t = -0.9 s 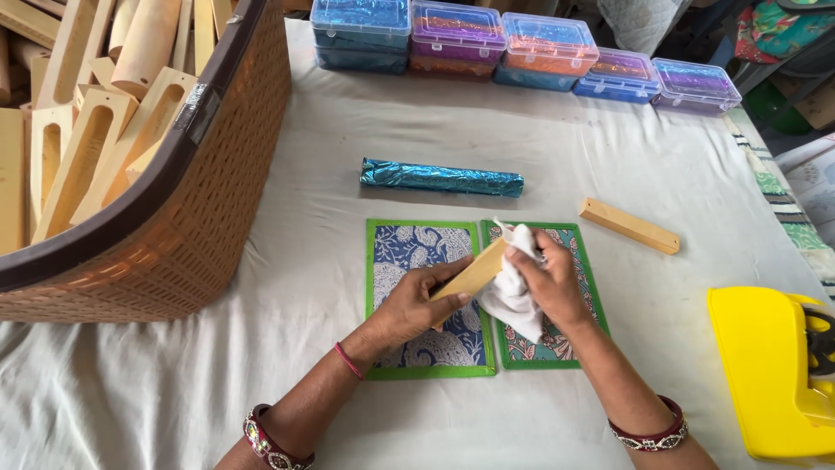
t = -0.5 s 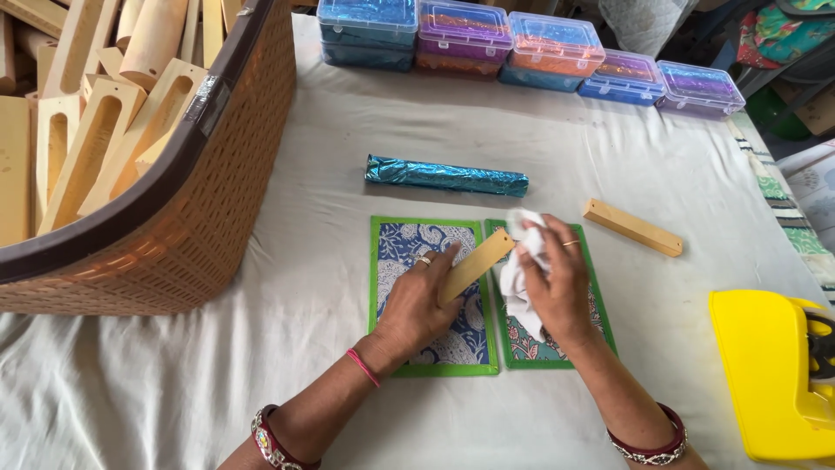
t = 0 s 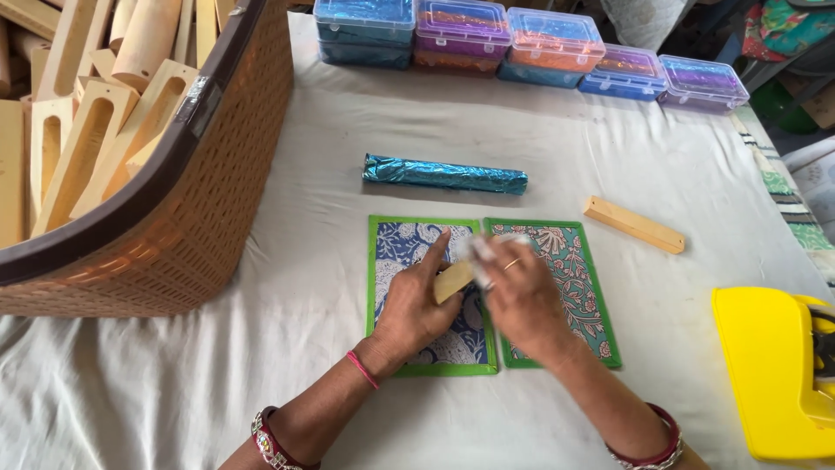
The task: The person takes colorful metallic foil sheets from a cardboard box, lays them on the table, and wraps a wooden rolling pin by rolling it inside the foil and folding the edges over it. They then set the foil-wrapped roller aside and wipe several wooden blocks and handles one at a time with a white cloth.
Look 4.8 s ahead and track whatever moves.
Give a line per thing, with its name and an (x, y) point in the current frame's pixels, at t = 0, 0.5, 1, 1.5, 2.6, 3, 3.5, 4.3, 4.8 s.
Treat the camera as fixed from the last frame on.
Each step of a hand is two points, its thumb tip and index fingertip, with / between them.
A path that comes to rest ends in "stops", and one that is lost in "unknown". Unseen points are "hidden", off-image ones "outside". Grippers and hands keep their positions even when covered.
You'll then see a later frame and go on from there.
slotted wooden block: (459, 275) (458, 274) (461, 275) (459, 280) (457, 267) (462, 275) (449, 255) (460, 271) (469, 285)
white cloth: (487, 258) (503, 280) (485, 265) (482, 288) (448, 308) (499, 252) (457, 312) (466, 266) (522, 272)
left hand: (454, 290)/(444, 230) (445, 265)/(458, 289) (446, 265)/(457, 293) (449, 269)/(459, 282) (426, 246)/(462, 260) (450, 257)/(462, 284) (437, 254)/(451, 257) (444, 267)/(457, 280) (461, 277)/(469, 294)
right hand: (492, 282)/(472, 251) (507, 268)/(497, 239) (487, 286)/(480, 263) (483, 291)/(475, 278) (449, 337)/(429, 320) (501, 271)/(496, 256) (467, 325)/(449, 311) (477, 291)/(463, 269) (524, 252)/(512, 235)

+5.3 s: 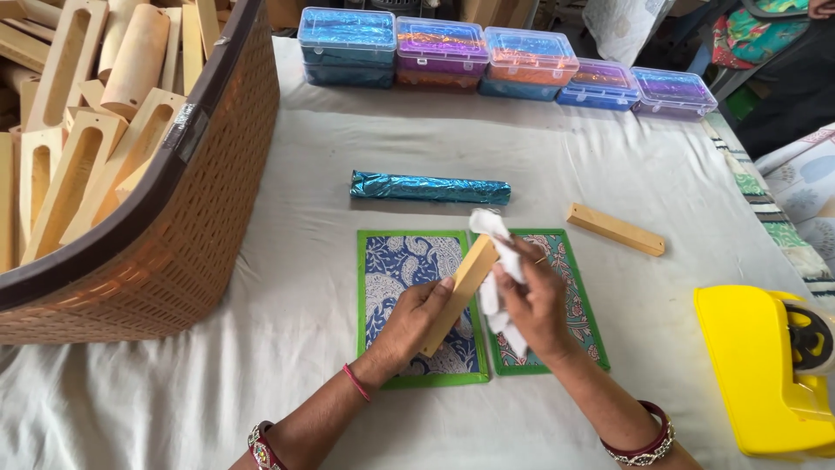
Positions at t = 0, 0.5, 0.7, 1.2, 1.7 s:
slotted wooden block: (458, 295) (433, 263) (441, 290) (429, 279) (447, 310)
white cloth: (500, 277) (434, 315) (454, 277) (426, 314) (486, 298)
left hand: (448, 280)/(459, 303) (391, 251)/(436, 272) (426, 267)/(448, 283) (417, 267)/(435, 263) (464, 304)/(468, 294)
right hand: (496, 266)/(494, 245) (436, 352)/(412, 336) (462, 304)/(449, 278) (443, 338)/(423, 314) (485, 275)/(478, 246)

